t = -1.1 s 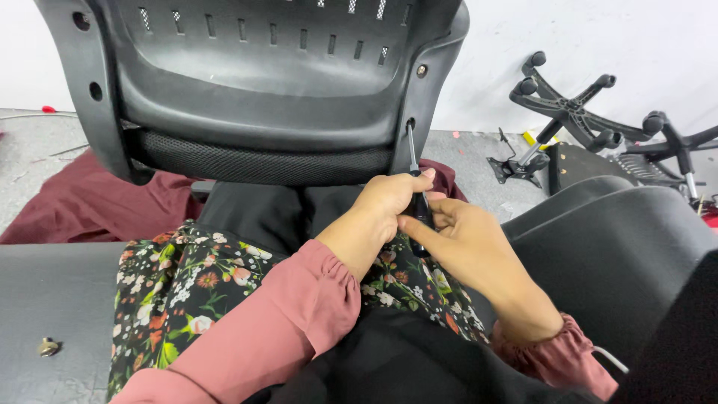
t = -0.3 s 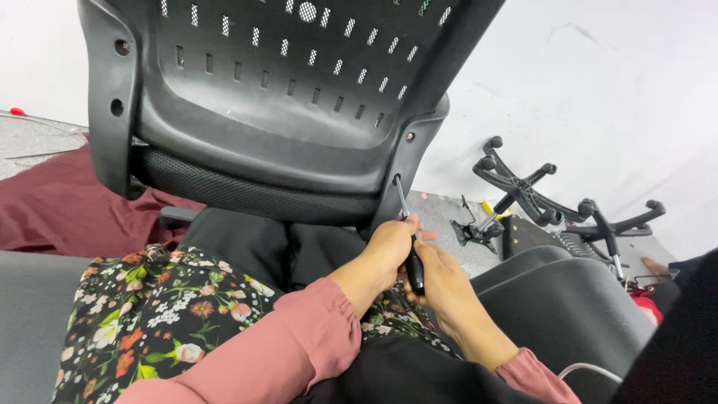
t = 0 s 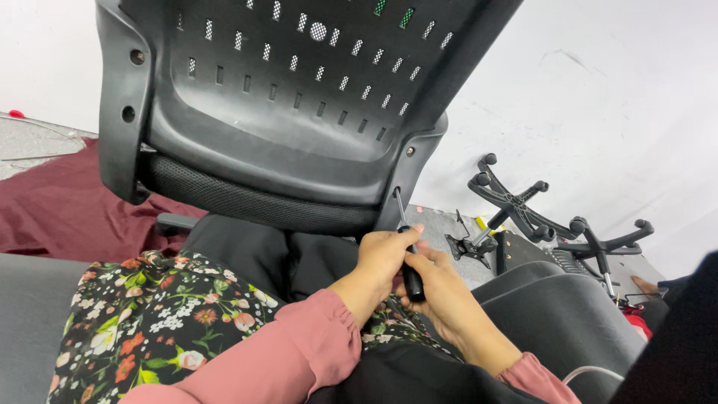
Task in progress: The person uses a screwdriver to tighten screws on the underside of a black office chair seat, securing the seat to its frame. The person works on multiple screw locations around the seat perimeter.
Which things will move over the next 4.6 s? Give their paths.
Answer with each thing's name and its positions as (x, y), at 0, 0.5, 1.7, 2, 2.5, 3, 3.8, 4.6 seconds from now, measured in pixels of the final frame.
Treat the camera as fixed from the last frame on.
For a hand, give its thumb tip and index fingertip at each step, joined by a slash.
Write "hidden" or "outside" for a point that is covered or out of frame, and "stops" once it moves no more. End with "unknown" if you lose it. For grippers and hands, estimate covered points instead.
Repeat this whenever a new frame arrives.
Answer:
left hand: (419, 227)/(421, 244) (421, 235)/(409, 254) (409, 232)/(415, 257) (414, 228)/(416, 258) (415, 226)/(420, 253) (415, 227)/(419, 252) (396, 225)/(417, 241) (417, 223)/(423, 249)
right hand: (410, 255)/(406, 255) (413, 266)/(406, 262) (407, 277)/(403, 267) (412, 272)/(407, 265) (415, 270)/(406, 265) (414, 272)/(407, 264) (415, 255)/(405, 264) (410, 265)/(414, 249)

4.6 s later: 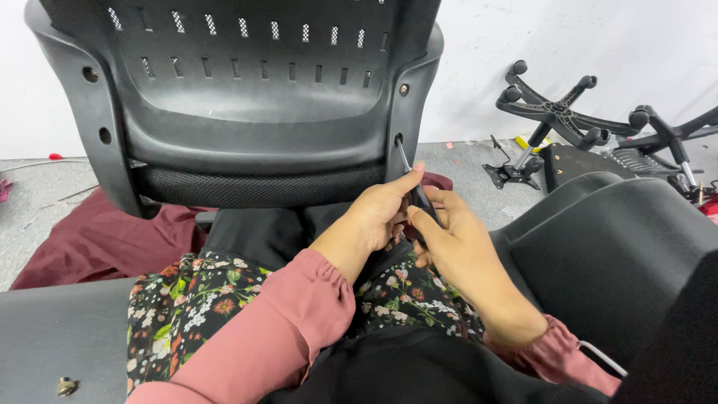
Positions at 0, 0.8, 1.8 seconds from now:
left hand: (419, 164)/(432, 190) (414, 175)/(432, 190) (413, 173)/(416, 195)
right hand: (414, 210)/(419, 193) (420, 207)/(415, 211) (422, 203)/(430, 197)

